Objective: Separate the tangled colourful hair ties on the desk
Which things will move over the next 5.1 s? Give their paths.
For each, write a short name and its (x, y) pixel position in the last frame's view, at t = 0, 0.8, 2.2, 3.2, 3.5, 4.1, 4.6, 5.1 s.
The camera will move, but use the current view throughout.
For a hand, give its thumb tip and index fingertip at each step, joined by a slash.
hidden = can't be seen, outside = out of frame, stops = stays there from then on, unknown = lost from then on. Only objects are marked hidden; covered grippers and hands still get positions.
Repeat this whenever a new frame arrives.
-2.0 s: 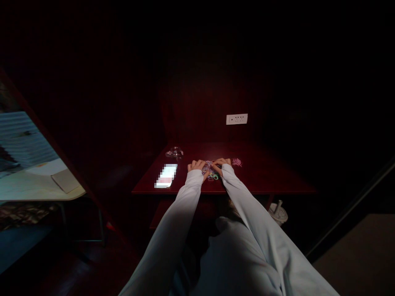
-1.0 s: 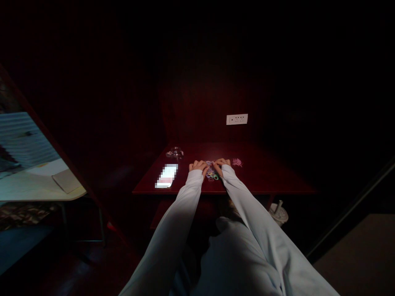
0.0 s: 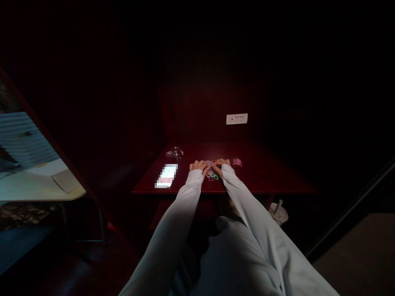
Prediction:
right hand: (210, 163)/(211, 168) (210, 162)/(211, 168) (211, 162)/(212, 167) (214, 161)/(214, 167) (216, 161)/(216, 167) (219, 160)/(219, 166) (218, 160)/(219, 166) (212, 160)/(212, 168)

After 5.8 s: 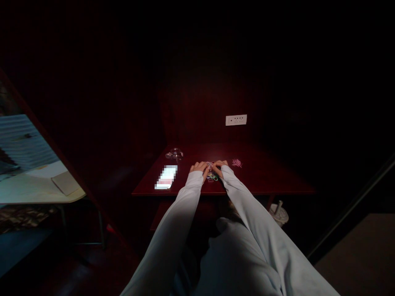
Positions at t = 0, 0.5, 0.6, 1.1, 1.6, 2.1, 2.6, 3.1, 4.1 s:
right hand: (209, 163)/(210, 170) (208, 164)/(210, 171) (210, 165)/(211, 170) (214, 164)/(215, 168) (216, 163)/(216, 168) (217, 161)/(218, 167) (220, 160)/(221, 166) (215, 160)/(216, 167) (208, 164)/(209, 169)

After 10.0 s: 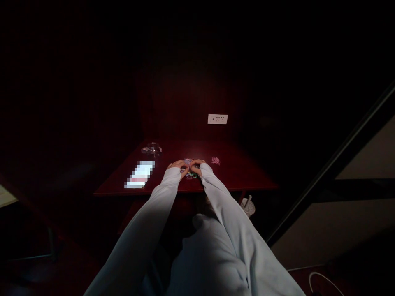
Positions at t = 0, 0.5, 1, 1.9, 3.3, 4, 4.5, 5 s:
right hand: (188, 167)/(188, 166) (189, 167)/(188, 166) (189, 166)/(188, 166) (190, 166)/(189, 166) (191, 159)/(191, 164) (188, 159)/(188, 163) (199, 155)/(198, 159) (213, 157)/(212, 160)

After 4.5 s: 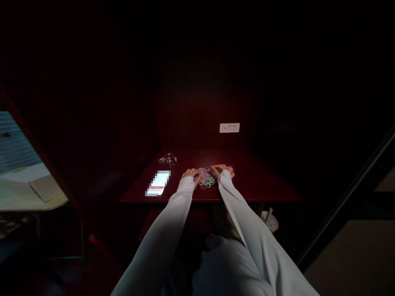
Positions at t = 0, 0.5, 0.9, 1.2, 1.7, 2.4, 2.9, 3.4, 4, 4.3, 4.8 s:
tangled bunch of colourful hair ties: (206, 178) (208, 177) (208, 177) (207, 177) (205, 177) (202, 177) (201, 177) stops
left hand: (199, 176)/(200, 177) (204, 181)/(208, 178) (203, 181)/(205, 179) (201, 179)/(202, 176) (197, 177)/(197, 172) (189, 174)/(192, 171) (189, 175)/(193, 170) (194, 176)/(197, 168) (190, 174)/(194, 169) (189, 173)/(194, 169) (193, 175)/(196, 172)
right hand: (213, 165)/(212, 169) (227, 166)/(226, 170) (229, 167)/(227, 169) (230, 167)/(228, 170) (229, 169)/(230, 171) (214, 171)/(212, 171) (211, 171)/(210, 171) (204, 174)/(203, 174) (210, 169)/(208, 174) (208, 170)/(207, 173) (199, 178)/(197, 176)

